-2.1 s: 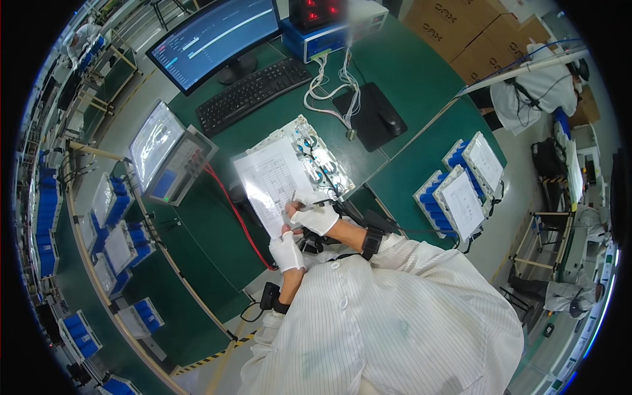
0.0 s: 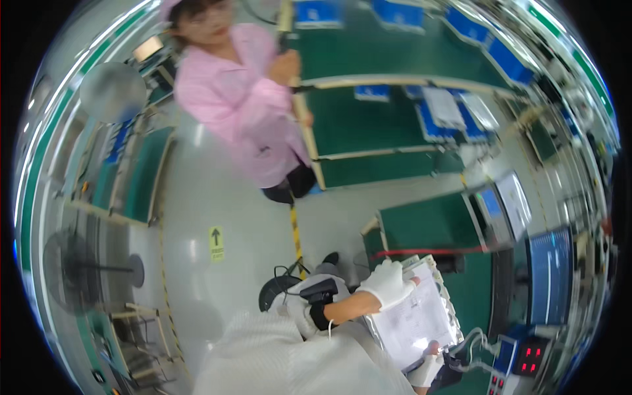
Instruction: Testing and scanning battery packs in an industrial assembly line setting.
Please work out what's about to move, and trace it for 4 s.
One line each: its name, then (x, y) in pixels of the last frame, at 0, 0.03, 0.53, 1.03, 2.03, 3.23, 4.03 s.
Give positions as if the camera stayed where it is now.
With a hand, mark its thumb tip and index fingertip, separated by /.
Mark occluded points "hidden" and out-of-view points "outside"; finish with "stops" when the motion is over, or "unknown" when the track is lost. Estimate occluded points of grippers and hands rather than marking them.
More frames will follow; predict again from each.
blue battery pack with paper sheet: (415, 316) (411, 313) (283, 242) (192, 221) (140, 200) (67, 196) (64, 178)
left hand: (420, 282)/(403, 273) (408, 278)/(390, 269) (247, 228)/(249, 236) (171, 235)/(176, 241) (135, 218)/(140, 225) (59, 201)/(62, 202) (58, 175)/(59, 174)
right hand: (437, 345)/(429, 337) (433, 340)/(425, 333) (319, 238)/(321, 242) (199, 195)/(213, 199) (136, 179)/(147, 178) (71, 185)/(77, 187) (65, 176)/(67, 178)

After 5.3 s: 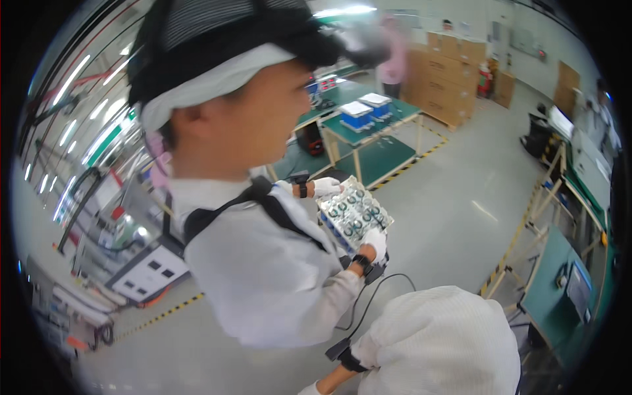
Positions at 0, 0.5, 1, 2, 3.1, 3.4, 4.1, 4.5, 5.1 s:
blue battery pack with paper sheet: (355, 116) (355, 116) (355, 116) (355, 116) (352, 131) (345, 159) (285, 259) (192, 367) hidden
left hand: outside (301, 360)/(305, 357) (316, 269)/(317, 273) (339, 129)/(341, 130) (339, 132)/(342, 142) (343, 165)/(348, 177) (290, 282)/(300, 295) outside unknown
right hand: outside (345, 308)/(343, 312) (372, 228)/(368, 232) (379, 134)/(376, 136) (360, 123)/(362, 127) (340, 147)/(341, 153) (269, 235)/(279, 241) (185, 321)/(196, 331) unknown

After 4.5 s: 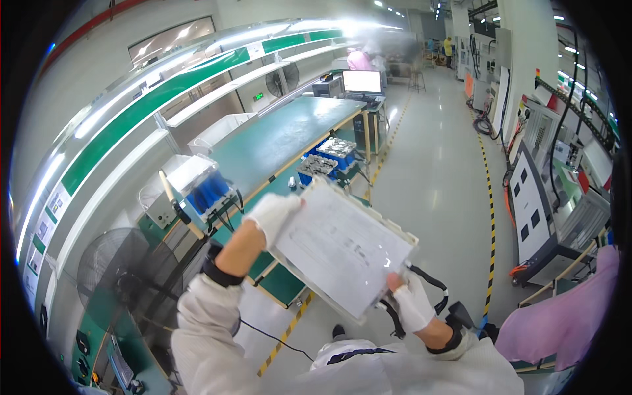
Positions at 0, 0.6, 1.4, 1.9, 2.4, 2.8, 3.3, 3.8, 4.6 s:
blue battery pack with paper sheet: (341, 247) (248, 145) (256, 138) hidden hidden hidden hidden hidden hidden
left hand: (300, 201)/(300, 212) (231, 117)/(229, 125) (251, 137)/(250, 136) (403, 227)/(403, 233) (430, 290)/(431, 285) (480, 353)/(475, 350) unknown
right hand: (392, 273)/(382, 275) (255, 146)/(257, 154) (286, 191)/(280, 193) (433, 289)/(430, 286) outside outside unknown

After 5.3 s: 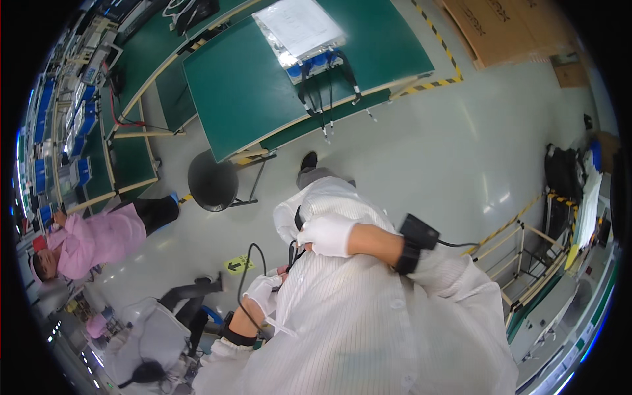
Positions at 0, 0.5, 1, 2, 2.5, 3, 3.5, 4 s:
blue battery pack with paper sheet: (299, 35) (299, 35) (299, 35) (298, 36) (303, 40) (245, 121) (212, 290) (208, 328)
left hand: (285, 279)/(290, 269) (272, 249)/(276, 242) (258, 226)/(258, 228) outside/(228, 2) (293, 12)/(284, 26) (226, 144)/(239, 152) (228, 302)/(236, 296) (230, 331)/(239, 326)
right hand: (306, 246)/(299, 242) (298, 209)/(299, 210) (252, 202)/(252, 202) (312, 64)/(311, 73) (321, 67)/(316, 80) (279, 82)/(288, 85) (201, 249)/(211, 240) (191, 302)/(197, 290)

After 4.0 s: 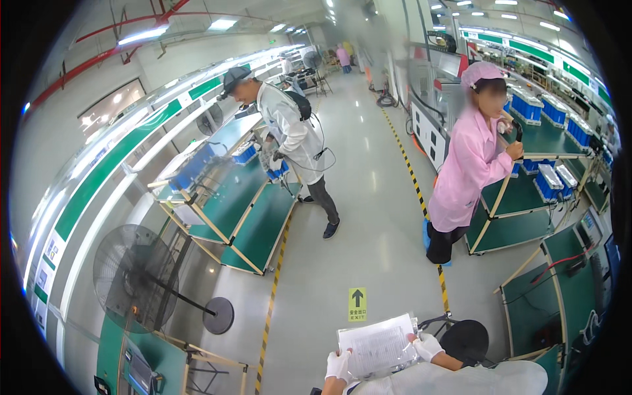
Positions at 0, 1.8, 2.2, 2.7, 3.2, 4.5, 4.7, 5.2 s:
blue battery pack with paper sheet: (378, 348) (241, 107) (223, 120) (211, 135) hidden hidden hidden hidden
left hand: (350, 349)/(345, 351) (223, 114)/(225, 120) (205, 129)/(203, 135) (192, 146)/(192, 149) (239, 114)/(242, 114) (435, 236)/(434, 243) (477, 230)/(478, 237) (507, 231)/(507, 237)
right hand: (411, 336)/(413, 342) (258, 117)/(257, 123) (228, 130)/(228, 135) (215, 136)/(214, 141) (245, 145)/(243, 147) unknown

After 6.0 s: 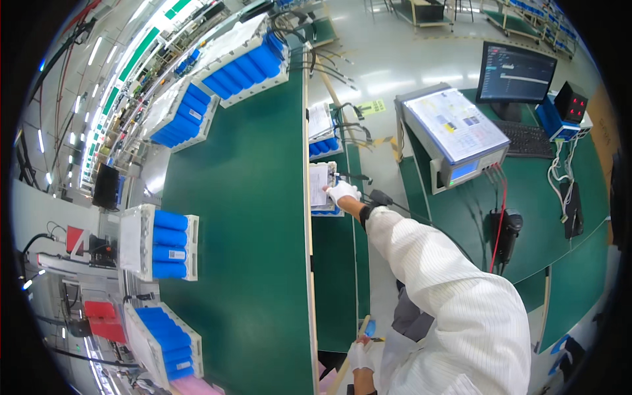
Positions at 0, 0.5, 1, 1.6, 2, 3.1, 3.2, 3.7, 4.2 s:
blue battery pack with paper sheet: (323, 189) (331, 221) (356, 274) (486, 343) (568, 313) (557, 212) (556, 208) (581, 202) (581, 202)
left hand: (359, 342)/(364, 337) (319, 286)/(320, 282) (326, 253)/(323, 250) (444, 318)/(429, 302) (532, 312)/(529, 302) (516, 216)/(514, 215) (514, 216)/(511, 213) (554, 193)/(549, 178) (569, 170)/(565, 179)
right hand: (326, 191)/(339, 189) (335, 236)/(345, 230) (375, 288)/(382, 284) (510, 351)/(502, 338) (573, 311)/(564, 301) (558, 206)/(554, 213) (554, 204)/(550, 211) (566, 188)/(568, 184) (575, 172)/(571, 167)

